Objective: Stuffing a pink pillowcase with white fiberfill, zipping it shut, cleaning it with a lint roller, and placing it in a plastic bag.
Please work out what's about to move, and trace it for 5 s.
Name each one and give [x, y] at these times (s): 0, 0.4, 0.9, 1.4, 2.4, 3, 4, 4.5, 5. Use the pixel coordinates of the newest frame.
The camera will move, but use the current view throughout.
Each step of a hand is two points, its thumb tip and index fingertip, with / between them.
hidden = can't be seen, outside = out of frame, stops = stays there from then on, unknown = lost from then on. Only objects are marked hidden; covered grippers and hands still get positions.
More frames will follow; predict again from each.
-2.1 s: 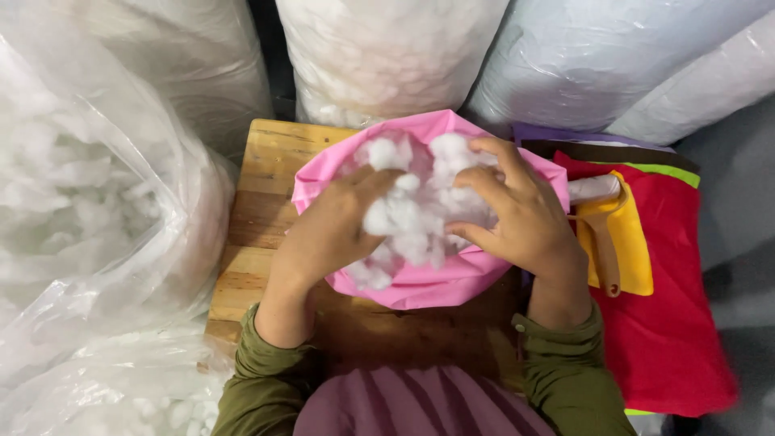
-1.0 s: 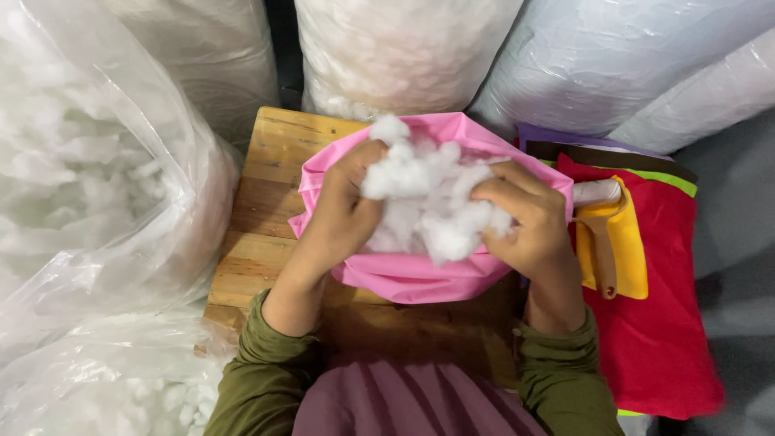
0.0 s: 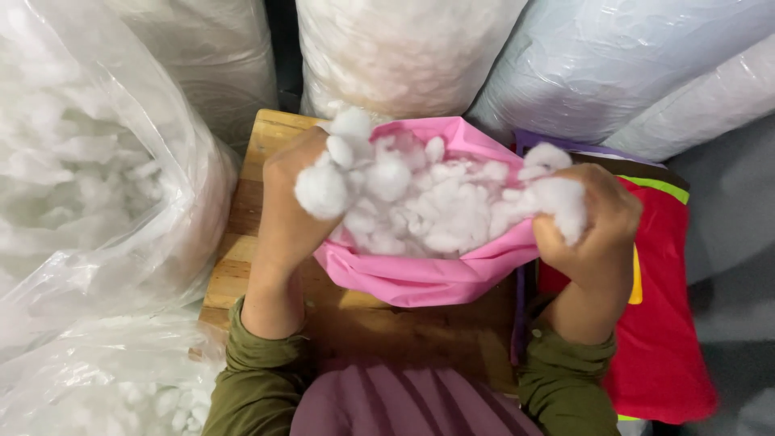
pink pillowcase: [430, 218] [430, 218] [430, 218] [430, 218] [430, 218] [430, 218] [432, 208] [440, 199] [436, 188]
white fiberfill stuffing: [436, 200] [427, 200] [422, 191] [433, 193] [437, 205] [445, 211] [440, 191] [450, 188] [437, 167]
left hand: [369, 173]/[360, 167] [384, 241]/[409, 190] [393, 212]/[417, 142] [370, 192]/[388, 116] [392, 218]/[395, 203] [437, 231]/[438, 186] [343, 163]/[331, 143] [344, 162]/[351, 114] [291, 141]/[294, 103]
right hand: [539, 214]/[541, 190] [455, 246]/[441, 187] [461, 217]/[461, 196] [515, 185]/[503, 169] [483, 222]/[472, 194] [473, 212]/[469, 198] [572, 167]/[548, 160] [574, 183]/[578, 164] [590, 164]/[595, 154]

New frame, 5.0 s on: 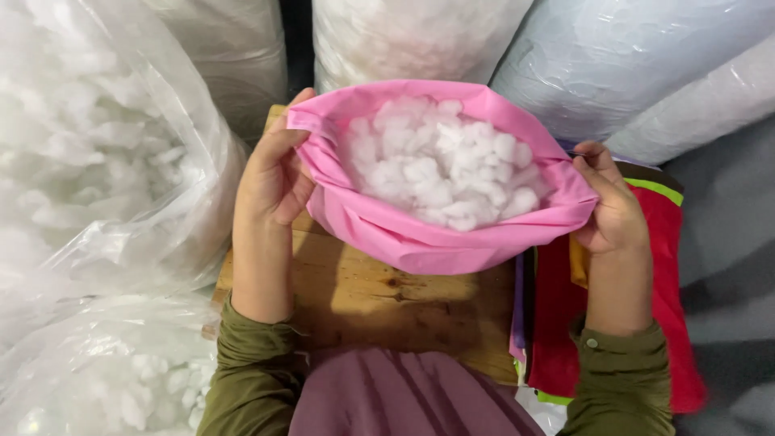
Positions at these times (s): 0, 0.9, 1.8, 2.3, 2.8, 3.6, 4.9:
white fiberfill stuffing: [440, 162] [454, 141] [454, 141] [454, 141] [454, 141] [404, 167] [423, 179]
handful of white fiberfill: hidden hidden hidden outside [201, 360] [330, 126] hidden
left hand: [305, 133]/[308, 98] [128, 367]/[131, 361] [154, 425]/[84, 378] [150, 432]/[78, 382] [220, 383]/[137, 312] [360, 151]/[348, 135] [399, 144]/[406, 124]
right hand: [583, 161]/[588, 152] [420, 291]/[420, 266] [174, 407]/[122, 389] outside [161, 419]/[152, 380] [462, 176]/[460, 148] [452, 176]/[457, 153]

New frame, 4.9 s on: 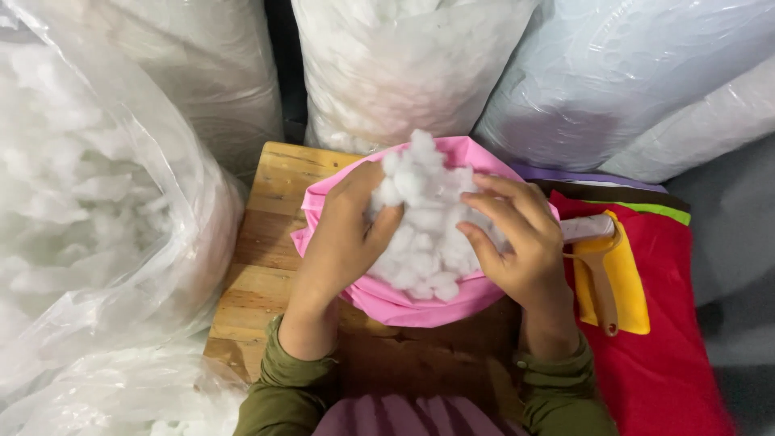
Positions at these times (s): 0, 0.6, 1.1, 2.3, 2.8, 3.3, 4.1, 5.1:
white fiberfill stuffing: [424, 218] [394, 211] [360, 202] [431, 221] [424, 235] [424, 230] [394, 224] [416, 215]
left hand: [398, 197]/[405, 175] [307, 193]/[300, 164] [293, 182]/[289, 157] [387, 215]/[412, 185] [378, 212]/[392, 188] [386, 209]/[404, 198] [301, 173]/[320, 155] [476, 258]/[463, 154]
right hand: [455, 227]/[459, 203] [481, 218]/[472, 206] [420, 217]/[418, 213] [453, 199]/[451, 183] [418, 203]/[408, 174] [451, 261]/[456, 200] [426, 264]/[415, 230] [481, 216]/[452, 174]

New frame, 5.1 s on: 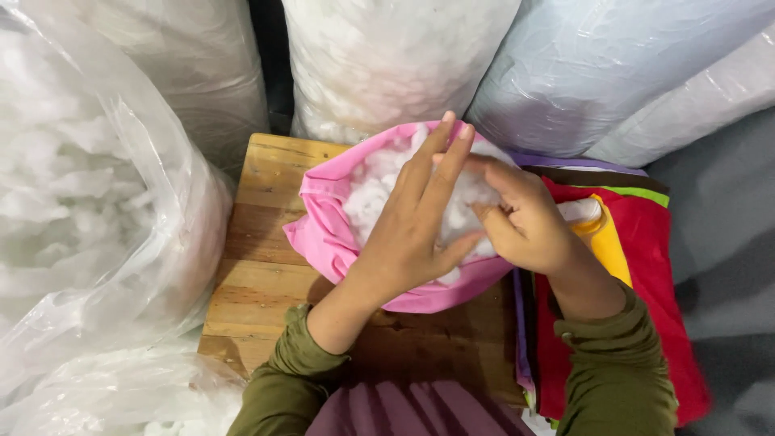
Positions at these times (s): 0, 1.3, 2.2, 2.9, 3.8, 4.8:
pink pillowcase: [406, 220] [406, 220] [406, 220] [426, 221] [451, 278] [483, 143]
white fiberfill stuffing: [412, 203] [439, 212] [429, 197] [423, 201] [455, 229] hidden
left hand: [478, 241]/[464, 136] [458, 250]/[465, 168] [436, 247]/[450, 201] [305, 201]/[307, 184] [292, 200]/[283, 138] unknown
right hand: [479, 200]/[451, 159] [472, 239]/[449, 195] [443, 231]/[429, 218] [547, 202]/[516, 213] [615, 207]/[634, 201] outside

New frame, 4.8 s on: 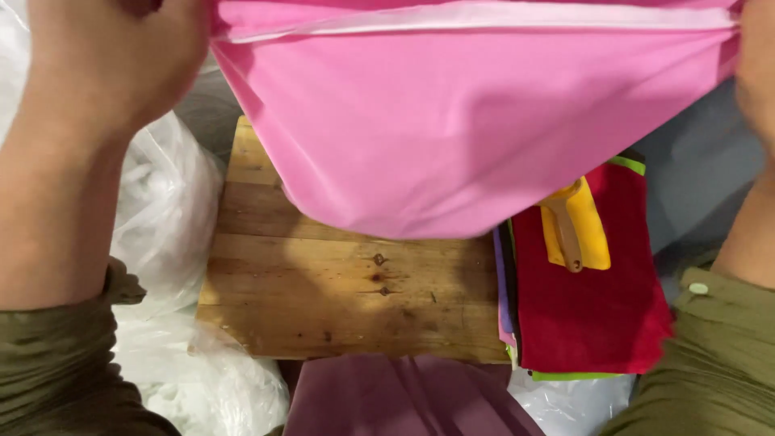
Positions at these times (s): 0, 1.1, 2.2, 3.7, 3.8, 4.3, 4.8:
pink pillowcase: [448, 109] [428, 143] [383, 237] [471, 185] [446, 167] [387, 160] [388, 172]
right hand: [723, 23]/[714, 49] [625, 112]/[664, 104] [535, 275]/[536, 281] [656, 59]/[680, 63] [666, 48]/[700, 56] [579, 112]/[623, 109] [555, 158]/[605, 161]

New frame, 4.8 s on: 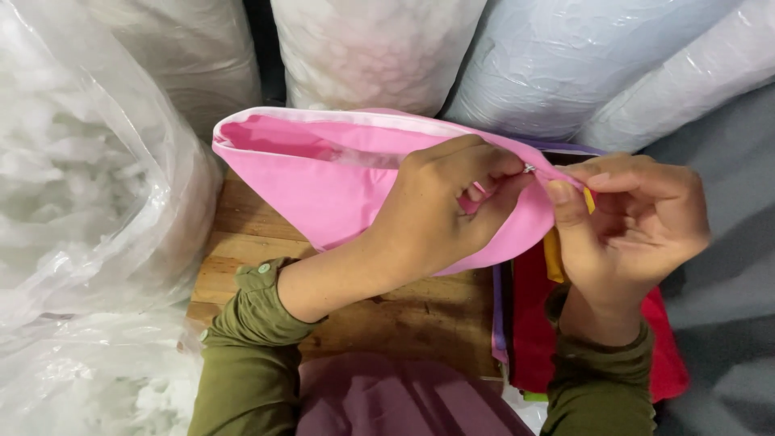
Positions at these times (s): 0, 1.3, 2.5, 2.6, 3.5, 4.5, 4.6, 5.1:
pink pillowcase: [375, 182] [431, 239] [400, 248] [399, 253] [401, 250] [385, 239] stops
left hand: [516, 181]/[521, 176] [201, 101]/[203, 129] [312, 221]/[280, 182] [374, 223]/[340, 175] [363, 209]/[334, 175] [401, 211]/[398, 161] [395, 211]/[389, 167] [396, 194]/[390, 158]

